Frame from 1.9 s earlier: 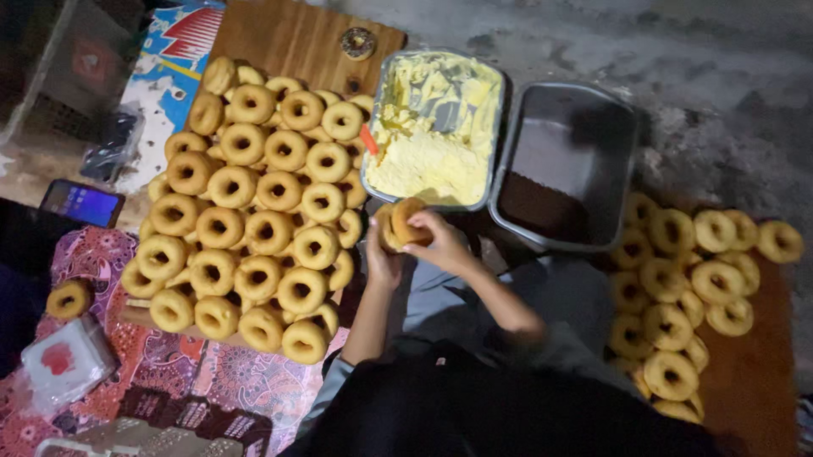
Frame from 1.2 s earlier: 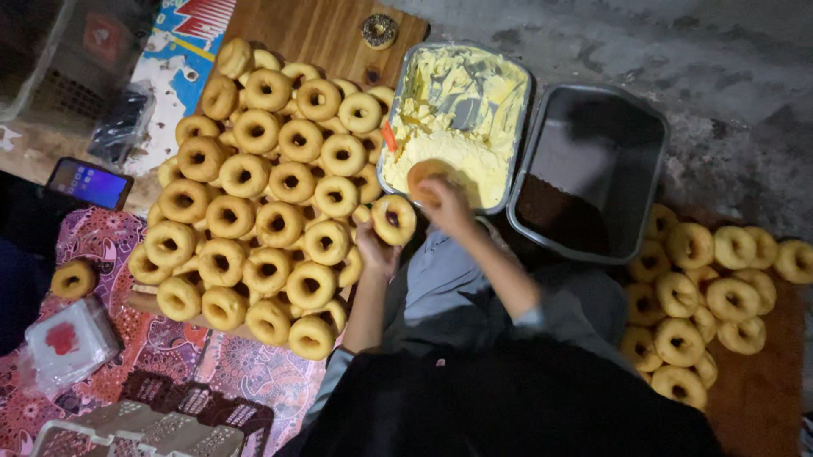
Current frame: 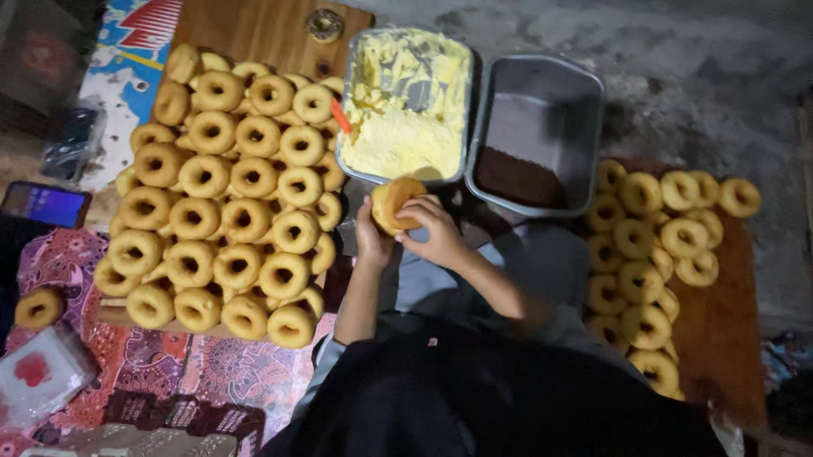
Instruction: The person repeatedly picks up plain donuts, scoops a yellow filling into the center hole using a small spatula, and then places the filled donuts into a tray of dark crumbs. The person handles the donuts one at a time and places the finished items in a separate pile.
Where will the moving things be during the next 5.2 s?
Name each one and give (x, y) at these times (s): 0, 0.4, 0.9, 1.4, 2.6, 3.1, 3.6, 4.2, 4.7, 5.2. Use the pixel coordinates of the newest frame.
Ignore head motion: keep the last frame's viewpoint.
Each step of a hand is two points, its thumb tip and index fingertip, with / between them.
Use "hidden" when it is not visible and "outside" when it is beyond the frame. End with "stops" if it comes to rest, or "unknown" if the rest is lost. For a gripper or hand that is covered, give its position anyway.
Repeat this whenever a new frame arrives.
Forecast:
ring donut: (404, 203) (435, 206) (454, 202) (462, 216) (526, 171) (533, 190) (736, 391) (756, 422) (747, 419) (747, 419)
ring donut: (385, 211) (411, 203) (412, 210) (426, 212) (426, 231) (425, 242) (417, 231) (422, 232) (470, 259) (506, 182)
left hand: (365, 196)/(389, 189) (394, 199)/(418, 188) (384, 203)/(414, 193) (402, 200)/(433, 193) (408, 216)/(428, 212) (405, 229)/(425, 225) (402, 222)/(423, 213) (407, 219)/(429, 212) (472, 224)/(486, 238) (423, 223)/(436, 219)
right hand: (407, 234)/(408, 213) (431, 224)/(440, 200) (445, 227)/(451, 201) (454, 246)/(455, 218) (522, 171)/(528, 156) (568, 182)/(550, 184) (766, 405)/(764, 398) (772, 391)/(769, 381) (496, 249)/(480, 244) (511, 183)/(507, 174)

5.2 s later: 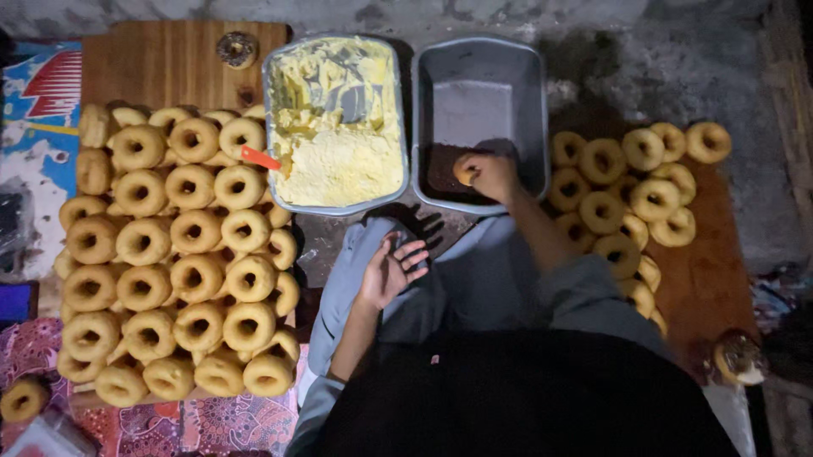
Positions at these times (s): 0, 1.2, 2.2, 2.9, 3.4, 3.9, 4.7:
ring donut: (470, 169) (767, 340) (765, 338) (747, 325) stops
ring donut: (634, 300) (634, 300) (634, 300) (692, 382) (577, 283) (353, 233) (301, 221)
ring donut: (672, 383) (672, 383) (672, 383) (629, 326) (597, 283) (338, 245) (310, 237)
left hand: (386, 242)/(400, 234) (388, 240)/(403, 230) (389, 244)/(403, 232) (394, 239)/(406, 229) (426, 255)/(445, 242) (321, 244)/(337, 228) (289, 240)/(307, 221)
right hand: (473, 173)/(467, 164) (809, 360)/(812, 365) (723, 337)/outside (664, 360)/(695, 365) (575, 284)/(578, 270) (357, 240)/(363, 216) (322, 240)/(307, 225)

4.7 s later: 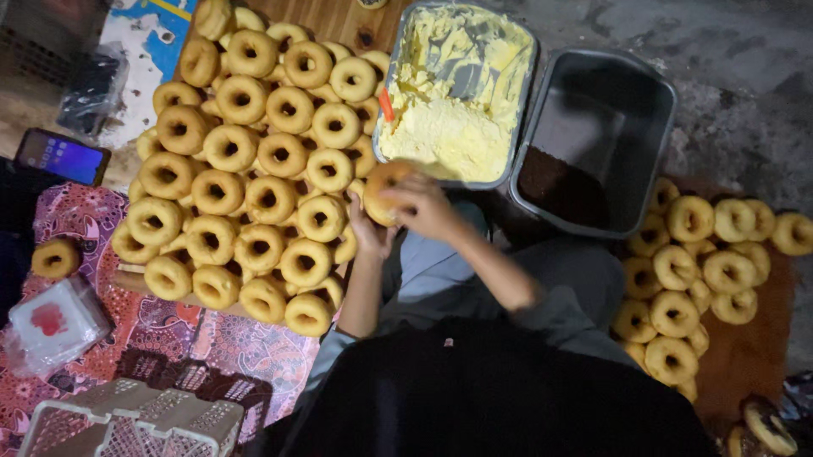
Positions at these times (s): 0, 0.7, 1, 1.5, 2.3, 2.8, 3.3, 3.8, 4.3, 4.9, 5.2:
ring donut: (394, 189) (437, 204) (486, 183) (470, 211) (571, 204) (703, 442) stops
ring donut: (379, 203) (404, 215) (437, 216) (439, 203) (458, 248) (448, 241) (447, 239) (505, 225) (540, 183) (724, 390) (733, 423)
left hand: (357, 200)/(379, 187) (386, 216)/(405, 201) (413, 229)/(429, 211) (426, 201)/(449, 188) (443, 235)/(466, 234) (437, 231)/(456, 228) (439, 228)/(458, 226) (468, 228)/(482, 233) (456, 230)/(472, 231) (456, 229)/(476, 228) (461, 230)/(480, 228)
right hand: (398, 212)/(390, 193) (435, 236)/(433, 212) (468, 210)/(483, 184) (476, 252)/(474, 217) (614, 209)/(600, 203) outside (724, 398)/(719, 377) (546, 217)/(535, 206) (549, 185)/(553, 175) (771, 419)/(777, 408) outside

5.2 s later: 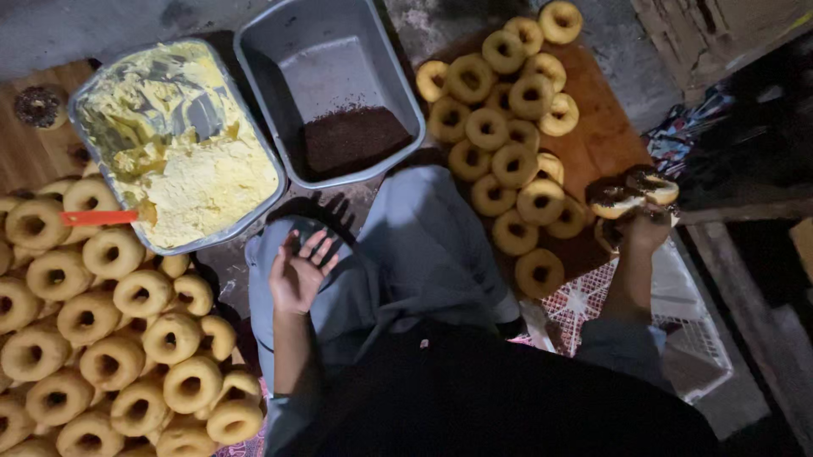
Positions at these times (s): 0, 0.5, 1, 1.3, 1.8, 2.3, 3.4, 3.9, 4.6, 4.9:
ring donut: (540, 202) (540, 202) (564, 210) (509, 198) (290, 218) (195, 191) (221, 189) (220, 252) (331, 130) (338, 141)
ring donut: (565, 217) (565, 217) (524, 203) (496, 193) (282, 265) (204, 273) (231, 260) (242, 260) (281, 254) (288, 253)
left hand: (280, 248)/(297, 233) (282, 252)/(298, 235) (280, 254)/(294, 235) (296, 251)/(308, 230) (274, 271)/(258, 278) (161, 290)/(175, 268) (193, 286)/(205, 253) (201, 265)/(222, 239) (241, 265)/(260, 240) (248, 263)/(266, 239)
right hand: (649, 196)/(649, 197) (599, 195)/(595, 193) (558, 207)/(573, 211) (516, 198)/(521, 188) (289, 223)/(289, 207) (204, 216)/(184, 208) (219, 211)/(201, 203) (243, 269)/(211, 261) (319, 142)/(313, 125) (342, 150)/(329, 140)

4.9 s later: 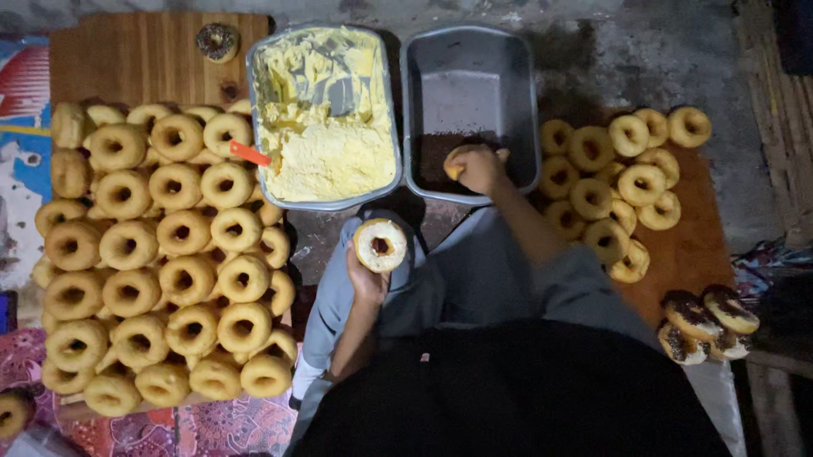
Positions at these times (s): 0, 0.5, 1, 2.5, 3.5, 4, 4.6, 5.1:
ring donut: (462, 163) (625, 275) (652, 363) (641, 343) stops
ring donut: (379, 245) (363, 239) (359, 237) (442, 189) (580, 238) (679, 314) (634, 303) (634, 303)
left hand: (347, 241)/(370, 226) (339, 240)/(362, 223) (337, 236)/(361, 219) (392, 217)/(420, 225) (385, 212)/(415, 219) (392, 223)/(412, 224) (388, 227)/(406, 223) (391, 231)/(407, 225)
right hand: (464, 172)/(455, 159) (644, 294)/(637, 269) (683, 371)/(679, 357) (481, 206)/(464, 179) (615, 249)/(606, 233) (729, 339)/(735, 331) (689, 330)/(695, 328) (628, 356)/(678, 350)

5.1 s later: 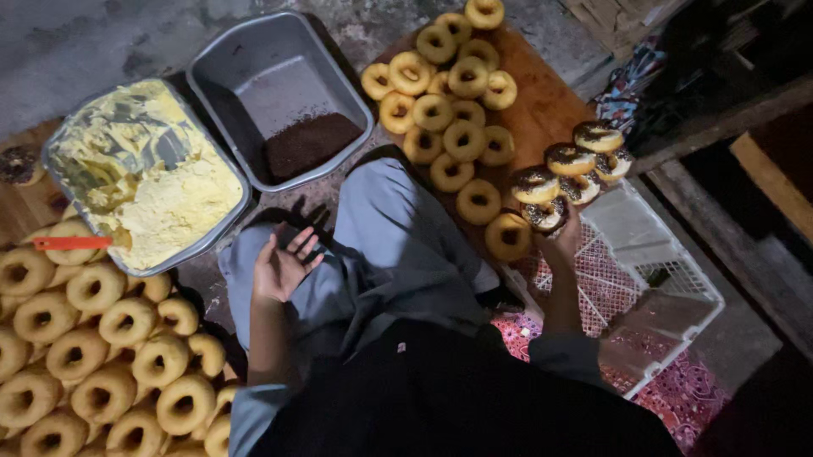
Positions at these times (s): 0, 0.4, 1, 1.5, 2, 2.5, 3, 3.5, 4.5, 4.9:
ring donut: (508, 236) (508, 236) (508, 236) (510, 237) (478, 204) (349, 246) (185, 254) (161, 262) (182, 241) (210, 258)
ring donut: (478, 201) (478, 201) (478, 201) (478, 201) (413, 217) (334, 236) (203, 285) (199, 289) (209, 280) (208, 268)
left hand: (271, 236)/(286, 224) (271, 237)/(283, 223) (274, 235)/(286, 220) (277, 240)/(286, 224) (282, 240)/(290, 226) (283, 253)/(305, 231) (154, 305)/(177, 272) (151, 311)/(173, 280) (156, 304)/(183, 270) (178, 279)/(181, 258)
right hand: (533, 227)/(564, 198) (542, 217)/(582, 191) (523, 203)/(570, 174) (526, 231)/(551, 232) (484, 207)/(506, 206) (359, 236)/(359, 205) (197, 268)/(184, 252) (184, 274)/(161, 270) (196, 266)/(164, 252) (206, 252)/(206, 240)

